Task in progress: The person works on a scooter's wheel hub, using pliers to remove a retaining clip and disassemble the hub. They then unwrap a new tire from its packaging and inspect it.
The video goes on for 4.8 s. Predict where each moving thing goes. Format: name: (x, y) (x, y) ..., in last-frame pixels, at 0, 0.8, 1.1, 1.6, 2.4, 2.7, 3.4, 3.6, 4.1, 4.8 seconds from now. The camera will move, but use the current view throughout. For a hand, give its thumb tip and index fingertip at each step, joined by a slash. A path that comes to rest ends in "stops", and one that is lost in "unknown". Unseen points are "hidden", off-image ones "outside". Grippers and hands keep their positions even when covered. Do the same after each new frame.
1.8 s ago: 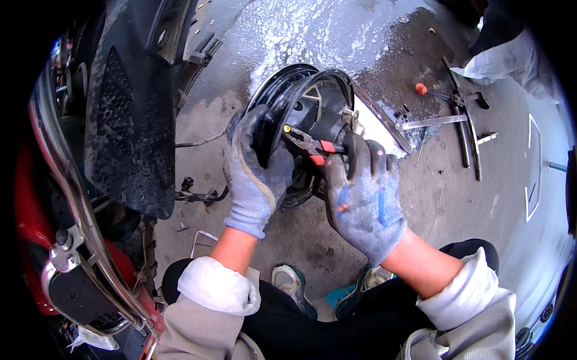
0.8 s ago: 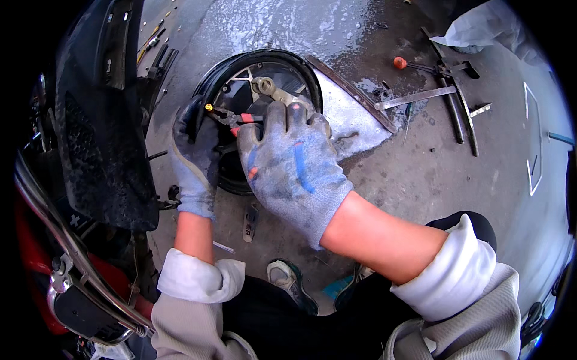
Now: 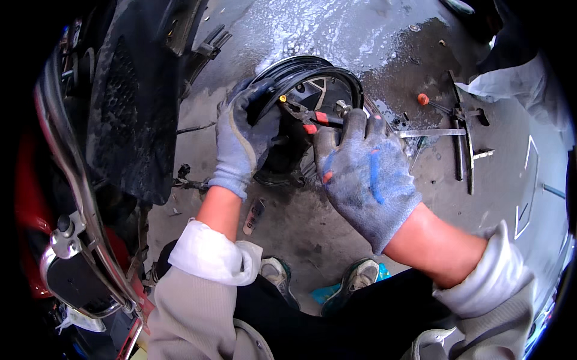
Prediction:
black scooter wheel hub motor: (299, 117) (293, 115) (293, 117) (296, 119) (311, 128) (318, 139) (324, 162) stops
pliers with red and black handles: (308, 117) (296, 120) (303, 124) (303, 140) (344, 148) (357, 170) (393, 208) stops
left hand: (274, 113)/(268, 88) (267, 104)/(258, 79) (276, 107)/(270, 81) (274, 120)/(270, 90) (299, 137)/(260, 90) (314, 163)/(268, 116) (303, 202)/(282, 164) (276, 192)/(281, 169) (282, 195)/(285, 178) (282, 194)/(284, 178)
right hand: (337, 156)/(336, 133) (307, 153)/(298, 156) (300, 161)/(303, 156) (317, 170)/(317, 152) (363, 185)/(354, 160) (381, 201)/(367, 189) (435, 183)/(436, 174) (403, 219)/(411, 218) (329, 218)/(336, 165) (320, 279)/(322, 241)

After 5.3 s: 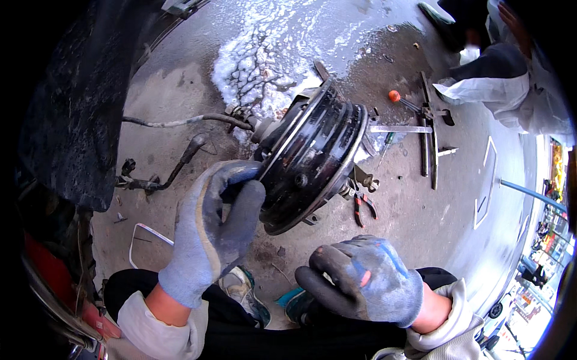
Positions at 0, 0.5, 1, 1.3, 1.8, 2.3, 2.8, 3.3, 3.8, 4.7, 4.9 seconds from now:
black scooter wheel hub motor: (308, 156) (307, 153) (301, 161) (302, 161) (292, 162) (294, 167) (312, 156) (324, 147) (318, 145) (317, 134) (323, 144)
left hand: (258, 192)/(255, 170) (238, 182)/(246, 172) (244, 178)/(247, 189) (247, 184)/(248, 182) (252, 162)/(257, 170) (271, 132)/(272, 139) (295, 107)/(292, 125) (290, 122)/(293, 134) (275, 144)/(273, 137) (277, 157)/(268, 140) (285, 156)/(275, 138)
right hand: (316, 287)/(316, 260) (313, 283)/(322, 272) (316, 283)/(318, 264) (316, 278)/(317, 258) (340, 131)/(334, 52) (318, 117)/(320, 65) (331, 91)/(342, 66) (375, 49)/(372, 41) (371, 273)/(384, 259) (271, 280)/(266, 238) (278, 317)/(276, 292)

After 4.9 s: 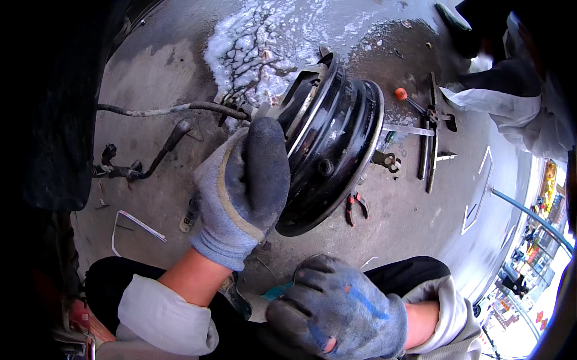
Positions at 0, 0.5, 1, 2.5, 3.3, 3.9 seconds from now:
black scooter wheel hub motor: (323, 144) (320, 144) (312, 143) (312, 155) (311, 147) (315, 147)
left hand: (278, 155)/(266, 132) (281, 169)/(265, 141) (262, 183)/(243, 157) (268, 202)/(251, 174) (262, 178)/(253, 161) (263, 183)/(254, 170)
right hand: (263, 335)/(262, 313) (291, 313)/(290, 299) (290, 303)/(287, 286) (302, 301)/(298, 283) (271, 283)/(296, 276) (255, 289)/(275, 269)

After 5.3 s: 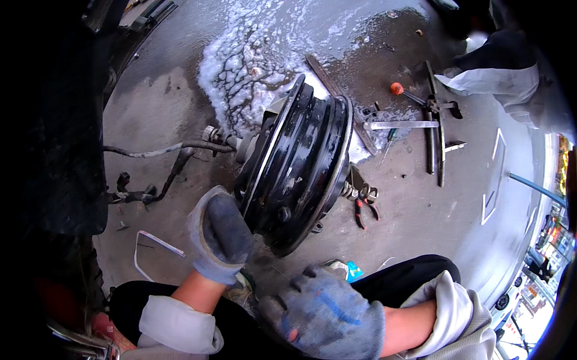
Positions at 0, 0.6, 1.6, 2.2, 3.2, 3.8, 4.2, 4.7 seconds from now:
black scooter wheel hub motor: (293, 164) (292, 163) (301, 151) (302, 137) (298, 131) (289, 116) (294, 118) (307, 146)
left hand: (232, 196)/(237, 211) (227, 191)/(234, 186) (260, 99)/(268, 103) (254, 69)/(269, 73) (265, 46)/(269, 83) (268, 34)/(272, 46) (264, 19)/(279, 45) (269, 99)/(260, 117)
right hand: (268, 319)/(260, 298) (295, 318)/(295, 301) (305, 309)/(308, 296) (305, 314)/(303, 295) (311, 312)/(302, 292) (313, 311)/(310, 301) (304, 318)/(302, 303) (308, 319)/(305, 304)

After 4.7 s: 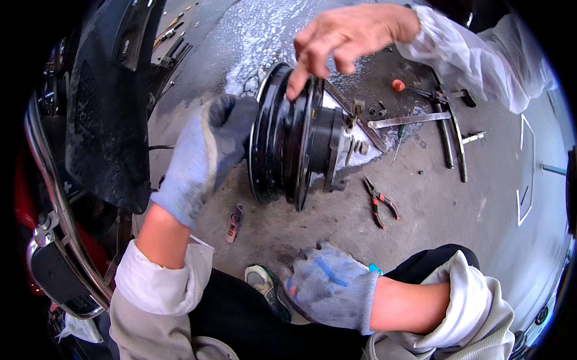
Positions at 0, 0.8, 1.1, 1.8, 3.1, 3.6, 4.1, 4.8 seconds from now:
black scooter wheel hub motor: (290, 135) (293, 149) (293, 149) (292, 147) (287, 166) (278, 162) (269, 155) (237, 150)
left hand: (253, 103)/(254, 118) (263, 179)/(252, 154) (267, 192)/(256, 162) (261, 177)/(253, 157) (251, 225)/(244, 205) (229, 200)/(233, 198) (262, 204)/(241, 158) (208, 175)/(195, 150)
right hand: (303, 300)/(302, 285) (304, 302)/(305, 286) (304, 299)/(305, 283) (303, 297)/(303, 282) (306, 306)/(309, 292) (305, 298)/(313, 289) (318, 191)/(319, 170) (262, 156)/(253, 128)

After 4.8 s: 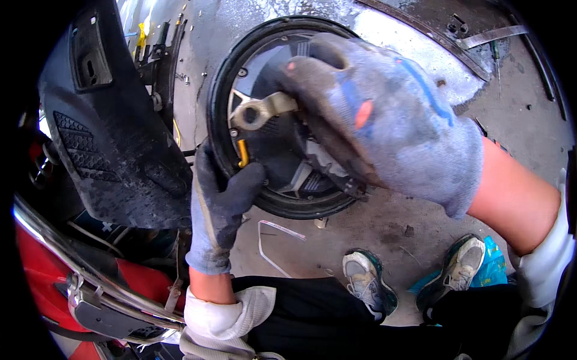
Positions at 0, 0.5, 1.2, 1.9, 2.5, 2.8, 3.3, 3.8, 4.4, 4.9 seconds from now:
black scooter wheel hub motor: (287, 117) (287, 124) (298, 122) (378, 117) (342, 120) (341, 149) (355, 159) (354, 165) (373, 165) (372, 189)
left hand: (259, 164)/(236, 135) (277, 170)/(244, 136) (296, 169)/(254, 125) (361, 196)/(278, 113) (329, 186)/(309, 133) (354, 225)/(355, 196) (371, 276)/(367, 256) (350, 311)/(332, 286) (346, 307)/(323, 287) (362, 312)/(353, 304)
right hand: (326, 115)/(292, 76) (344, 107)/(310, 63) (379, 99)/(356, 61) (434, 128)/(414, 149) (398, 133)/(382, 139) (456, 106)/(418, 128) (471, 154)/(427, 154) (463, 170)/(447, 159) (468, 163)/(447, 158) (454, 163)/(431, 158)

